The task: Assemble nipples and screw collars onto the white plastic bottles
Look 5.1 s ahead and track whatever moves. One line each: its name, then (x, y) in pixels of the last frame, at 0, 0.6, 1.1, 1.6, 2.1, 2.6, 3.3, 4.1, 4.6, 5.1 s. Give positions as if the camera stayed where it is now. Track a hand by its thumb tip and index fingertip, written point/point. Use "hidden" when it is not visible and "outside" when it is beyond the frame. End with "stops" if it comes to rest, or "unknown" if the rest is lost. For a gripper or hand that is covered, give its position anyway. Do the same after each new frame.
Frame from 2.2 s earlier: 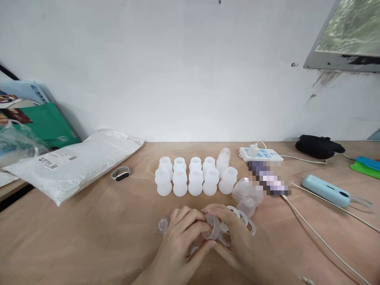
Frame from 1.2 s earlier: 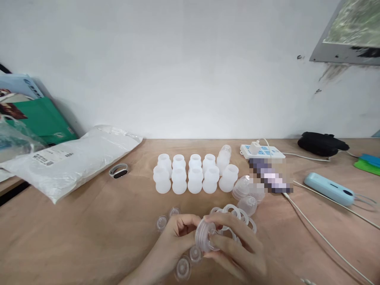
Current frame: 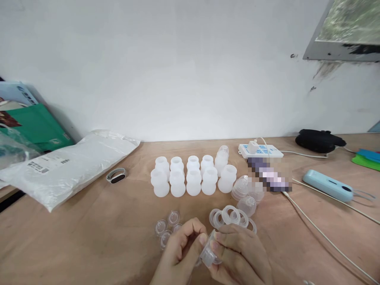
white plastic bottle: (221, 162) (221, 162) (221, 162) (221, 162) (221, 162) (221, 162) (230, 157) (189, 229) (200, 229) (196, 228)
clear dome bottle cap: (223, 150) (223, 150) (223, 150) (223, 150) (223, 150) (223, 150) (275, 154) (237, 216) (238, 208) (235, 208)
translucent screw collar: (218, 229) (230, 213) (238, 192) (240, 238) (237, 239) (234, 238) stops
clear silicone nipple: (204, 249) (177, 209) (186, 219) (186, 219) (186, 219) (186, 219) (186, 219) hidden hidden hidden
translucent screw collar: (223, 154) (223, 154) (223, 154) (223, 154) (223, 154) (223, 154) (257, 155) (220, 220) (225, 213) (222, 213)
clear silicone nipple: hidden hidden hidden hidden hidden hidden (272, 154) (234, 218) (233, 213) (233, 209)
left hand: (211, 234)/(204, 250) (180, 200)/(179, 213) (177, 210)/(181, 217) (180, 205)/(185, 205) (183, 207)/(187, 208) (182, 208)/(189, 209) (186, 217)/(187, 194) (194, 231)/(192, 217) (204, 241)/(200, 211) (203, 238)/(197, 220)

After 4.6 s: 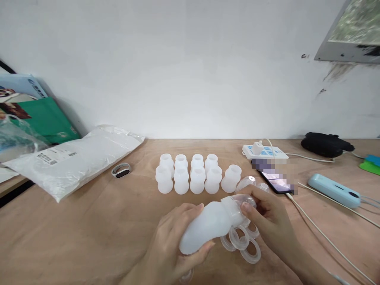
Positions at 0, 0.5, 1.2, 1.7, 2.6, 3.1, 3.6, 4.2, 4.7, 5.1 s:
white plastic bottle: (205, 226) (202, 225) (196, 226) (197, 223) (196, 215) (207, 224) (198, 224) (197, 217) (189, 205) (211, 203)
clear dome bottle cap: (244, 207) (241, 208) (244, 212) (244, 208) (246, 186) stops
translucent screw collar: (232, 212) (230, 212) (224, 216) (226, 212) (221, 199) (232, 213) (226, 217) (224, 207) (241, 200) (238, 223)
clear silicone nipple: (239, 213) (239, 208) (238, 213) (239, 208) (230, 194) (233, 205) (236, 216) (234, 205) (244, 199) hidden
left hand: (209, 238)/(206, 208) (208, 236)/(202, 217) (196, 211)/(199, 227) (198, 214)/(197, 221) (195, 223)/(192, 203) (206, 233)/(205, 211) (199, 222)/(197, 219) (201, 223)/(198, 211) (190, 207)/(187, 202) (200, 223)/(194, 193)
right hand: (234, 202)/(237, 212) (236, 199)/(236, 211) (239, 220)/(231, 199) (243, 212)/(233, 197) (256, 179)/(264, 186) (227, 207)/(229, 222) (223, 220)/(219, 209) (227, 223)/(222, 184) (238, 203)/(231, 183) (234, 227)/(224, 203)

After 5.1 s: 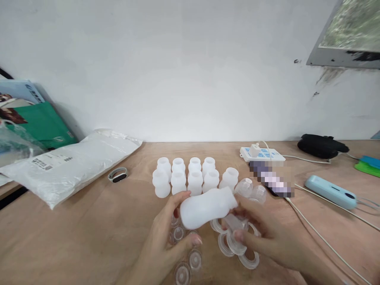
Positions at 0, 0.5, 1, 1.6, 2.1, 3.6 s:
white plastic bottle: (208, 207) (230, 186) (226, 181) stops
translucent screw collar: (235, 227) (249, 193) hidden hidden hidden (210, 239)
left hand: (197, 228)/(191, 198) (186, 217)/(188, 198) (186, 220)/(190, 201) (185, 220)/(190, 201) (184, 219)/(188, 202) (216, 255)/(211, 235)
right hand: (231, 232)/(221, 207) (238, 193)/(240, 194) (231, 185)/(239, 188) (237, 170)/(239, 170) (230, 163)/(229, 164) (216, 258)/(220, 242)

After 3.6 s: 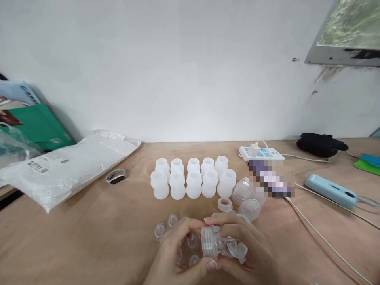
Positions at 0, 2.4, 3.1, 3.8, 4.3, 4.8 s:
translucent screw collar: (209, 242) (219, 261) (234, 221) (235, 237) stops
clear silicone nipple: (220, 244) (212, 260) (196, 223) (179, 201) (171, 221) (170, 224)
left hand: (215, 259)/(210, 238) (212, 264)/(196, 266) (195, 219)/(186, 234) (181, 201)/(177, 213) (168, 215)/(163, 233) (166, 218)/(163, 233)
right hand: (215, 262)/(218, 246) (235, 280)/(215, 249) (236, 225)/(228, 216) (234, 238)/(231, 228) (237, 208)/(237, 216) (237, 202)/(233, 210)

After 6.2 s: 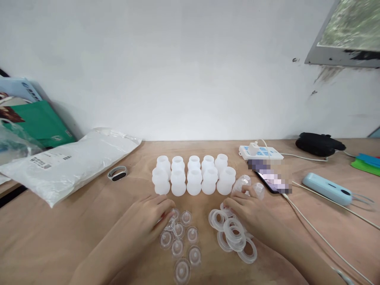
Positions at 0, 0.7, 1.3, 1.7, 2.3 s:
translucent screw collar: (227, 207) (238, 208) (239, 215) stops
right hand: (239, 207)/(231, 216) (248, 208)/(243, 216) (246, 216)/(243, 224) (243, 213)/(245, 225) (239, 209)/(240, 220)

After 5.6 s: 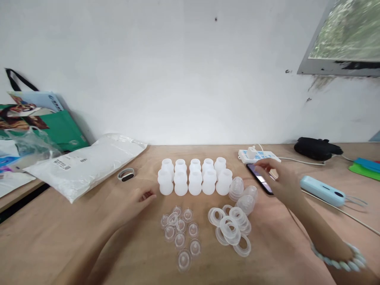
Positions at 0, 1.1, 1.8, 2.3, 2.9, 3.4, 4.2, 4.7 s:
translucent screw collar: (229, 228) (208, 212) (209, 213) (208, 212) (207, 215) (205, 223) (199, 212) (207, 220)
clear silicone nipple: (173, 219) (202, 204) (208, 212) (212, 213) (212, 215) (212, 223) (209, 213) (215, 223)
right hand: (254, 169)/(251, 169) (213, 217)/(208, 208) (214, 216)/(208, 207) (210, 218)/(209, 204) (216, 214)/(218, 228) (210, 217)/(218, 236) (212, 229)/(212, 209) (208, 230)/(203, 214)

